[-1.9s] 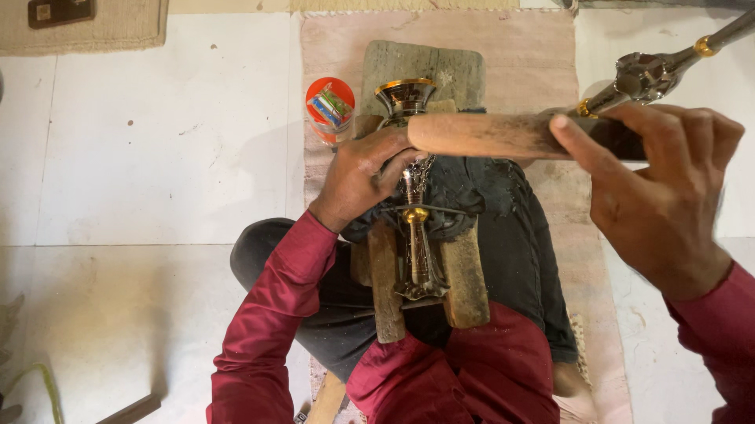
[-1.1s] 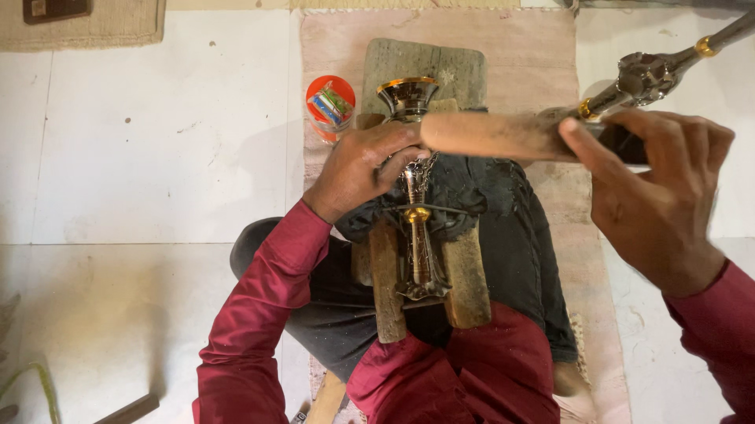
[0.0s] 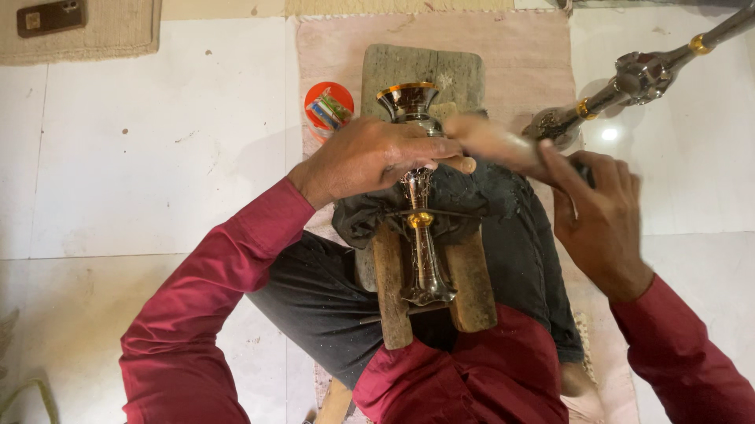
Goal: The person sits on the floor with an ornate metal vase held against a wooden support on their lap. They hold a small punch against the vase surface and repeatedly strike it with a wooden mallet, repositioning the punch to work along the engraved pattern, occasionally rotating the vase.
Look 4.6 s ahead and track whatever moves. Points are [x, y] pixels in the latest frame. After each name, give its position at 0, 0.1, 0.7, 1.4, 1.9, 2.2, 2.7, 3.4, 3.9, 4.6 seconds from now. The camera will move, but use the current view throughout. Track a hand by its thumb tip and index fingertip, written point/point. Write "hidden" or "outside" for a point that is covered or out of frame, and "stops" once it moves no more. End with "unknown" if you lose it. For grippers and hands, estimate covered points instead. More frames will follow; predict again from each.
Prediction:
wooden mallet stick: [525, 154] [529, 157] [597, 177] [570, 177] [600, 187] [585, 189] [572, 171] [506, 156] [588, 118] [546, 144]
small engraving punch: [454, 161] [456, 161] [460, 163] [462, 166] [466, 169] [471, 169] [472, 170] [446, 145] stops
left hand: [422, 165]/[461, 148] [423, 169]/[461, 147] [425, 169]/[463, 151] [429, 169]/[467, 157] [433, 168]/[475, 158] [428, 173]/[477, 157] [425, 166]/[465, 160] [437, 166]/[450, 130] stops
right hand: [557, 185]/[543, 147] [572, 185]/[552, 150] [589, 190]/[609, 161] [605, 185]/[599, 167] [616, 190]/[637, 164] [620, 193]/[620, 168] [606, 206]/[607, 171] [536, 198]/[530, 152] [567, 179]/[602, 122] [574, 180]/[580, 135]

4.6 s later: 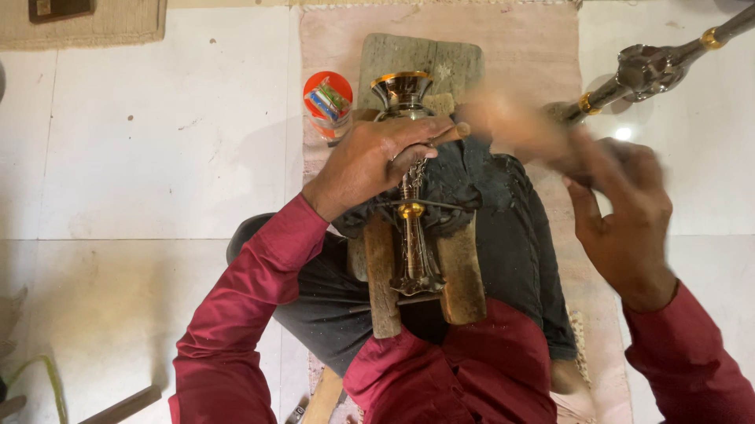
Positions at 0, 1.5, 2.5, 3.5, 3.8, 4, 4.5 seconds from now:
wooden mallet stick: [545, 139] [530, 145] [562, 125] [542, 136] [587, 128] [568, 133] [497, 145]
small engraving punch: [446, 137] [439, 134] [438, 140] [436, 134] [447, 133] [447, 133] [404, 120]
left hand: [431, 157]/[445, 122] [429, 150]/[445, 118] [417, 154]/[433, 125] [415, 153]/[443, 122] [416, 151]/[443, 117] [417, 149]/[441, 121] [411, 138]/[406, 111]
right hand: [572, 177]/[579, 130] [551, 195]/[566, 146] [576, 155]/[604, 101] [585, 167]/[585, 127] [568, 166]/[611, 111] [573, 163]/[603, 123] [535, 187]/[533, 139]

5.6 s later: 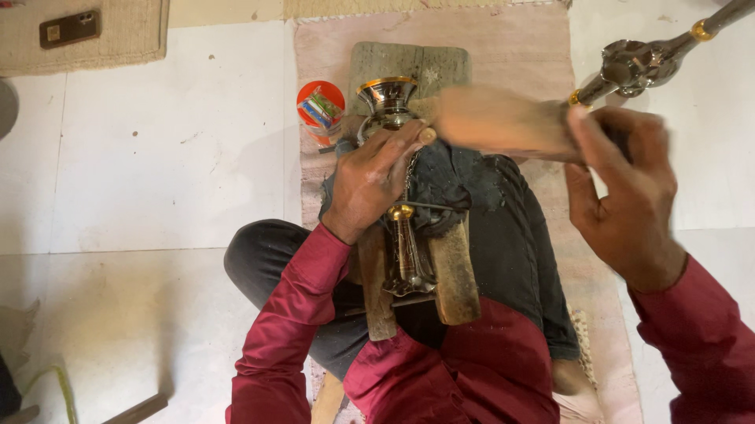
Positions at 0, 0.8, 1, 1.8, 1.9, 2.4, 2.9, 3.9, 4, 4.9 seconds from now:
wooden mallet stick: [537, 127] [529, 126] [527, 123] [518, 127] [538, 127] [488, 160] [493, 122] [512, 96] [505, 86] [516, 95]
small engraving punch: [420, 140] [423, 132] [425, 131] [414, 134] [429, 131] [344, 94] [384, 134] [392, 129] [392, 129] hidden
left hand: [408, 151]/[414, 125] [407, 147]/[415, 115] [406, 149]/[418, 112] [407, 146]/[425, 116] [413, 147]/[428, 112] [375, 124]/[343, 76] [399, 136]/[386, 121] [399, 138]/[390, 121] [400, 137]/[389, 120] [403, 136]/[397, 126]
right hand: [571, 155]/[573, 108] [575, 161]/[577, 108] [575, 148]/[581, 109] [582, 151]/[559, 119] [573, 155]/[586, 111] [510, 204]/[514, 156] [549, 165]/[531, 121] [597, 107]/[542, 84] [593, 111]/[543, 81] [586, 104]/[527, 81]

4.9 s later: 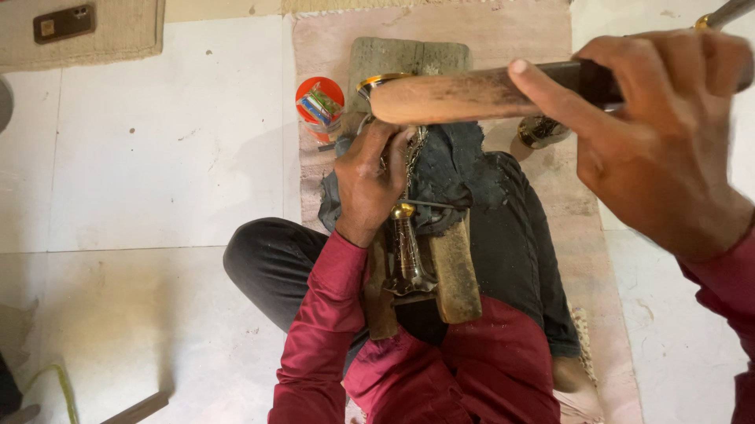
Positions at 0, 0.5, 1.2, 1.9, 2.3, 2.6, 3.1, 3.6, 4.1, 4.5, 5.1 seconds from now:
wooden mallet stick: [519, 92] [508, 109] [478, 159] [496, 180] [589, 171] [557, 179] [569, 181] [613, 177] [554, 181] [521, 182] [504, 136]
small engraving punch: hidden hidden [425, 103] [463, 134] [469, 139] [472, 140] [475, 143] [478, 144] [479, 143] [473, 115] [426, 110]
left hand: [404, 133]/[398, 124] [401, 139]/[400, 117] [419, 129]/[433, 89] [437, 145]/[470, 120] [433, 147]/[471, 131] [435, 152]/[473, 131] [436, 154]/[477, 133] [439, 155]/[482, 134] [443, 156]/[480, 137] [450, 142]/[484, 114] [420, 138]/[426, 94]
right hand: [590, 102]/[531, 78] [575, 113]/[540, 84] [501, 205]/[508, 160] [515, 221]/[520, 176] [551, 209]/[592, 169] [545, 215]/[565, 182] [556, 216]/[588, 177] [559, 215]/[617, 173] [559, 223]/[576, 184] [527, 230]/[545, 181] [548, 169]/[533, 128]

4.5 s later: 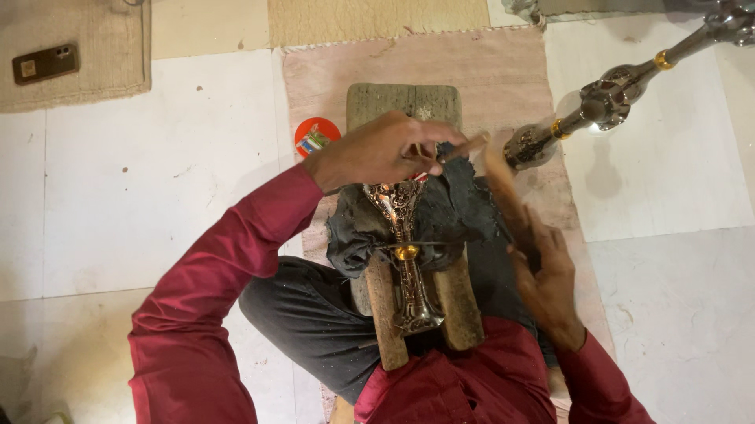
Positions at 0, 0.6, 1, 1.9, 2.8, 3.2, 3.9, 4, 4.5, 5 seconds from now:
wooden mallet stick: [508, 203] [491, 163] [549, 106] [537, 124] [542, 127] [498, 149] [467, 101] [468, 104] [483, 106] [479, 88]
small engraving punch: [462, 148] [419, 145] [426, 144] [434, 145] [439, 144] [392, 143] [384, 149] [389, 151] [390, 153] [394, 147]
left hand: [443, 173]/[473, 147] [414, 171]/[419, 131] [419, 169]/[425, 129] [428, 169]/[438, 129] [425, 168]/[445, 124] [406, 165]/[398, 131] [402, 167]/[384, 139] [402, 165]/[387, 142] [407, 165]/[397, 147] [404, 169]/[395, 139]
right hand: [516, 247]/[530, 202] [533, 192]/[518, 156] [559, 157]/[576, 87] [565, 164]/[566, 112] [564, 168]/[564, 139] [538, 178]/[523, 138] [552, 109]/[486, 86] [540, 113]/[479, 84] [557, 102]/[487, 89] [534, 119]/[500, 70]

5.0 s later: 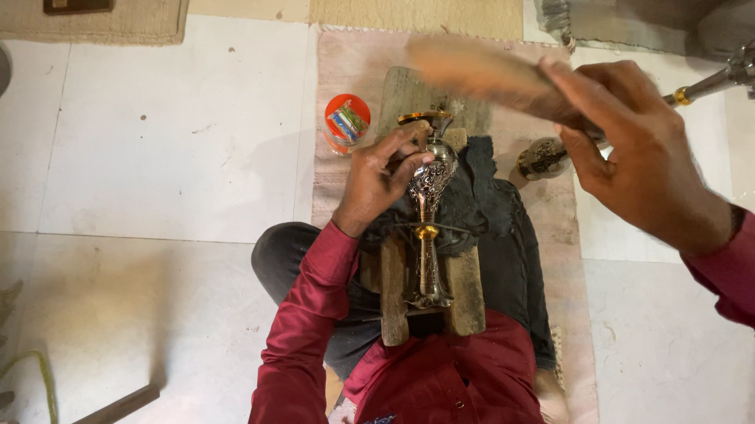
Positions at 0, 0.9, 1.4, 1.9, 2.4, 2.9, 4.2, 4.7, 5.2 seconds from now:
wooden mallet stick: [519, 87] [523, 111] [537, 144] [518, 88] [477, 102] [471, 102] [495, 112] [491, 114] [485, 115]
small engraving punch: [419, 137] [414, 142] [388, 149] [390, 159] [389, 160] [391, 160] [397, 162] stops
left hand: [425, 159]/[421, 128] [425, 158]/[430, 120] [416, 152]/[393, 111] [412, 156]/[387, 128] [411, 157]/[396, 147] [412, 159]/[393, 136] [414, 163]/[404, 157] [414, 163]/[406, 153] [415, 162]/[409, 148]
right hand: [565, 125]/[544, 72] [580, 124]/[543, 100] [562, 158]/[519, 128] [545, 93]/[494, 76] [534, 123]/[457, 94] [544, 112]/[467, 90] [549, 113]/[484, 100] [550, 121]/[489, 104] [526, 129]/[496, 85]

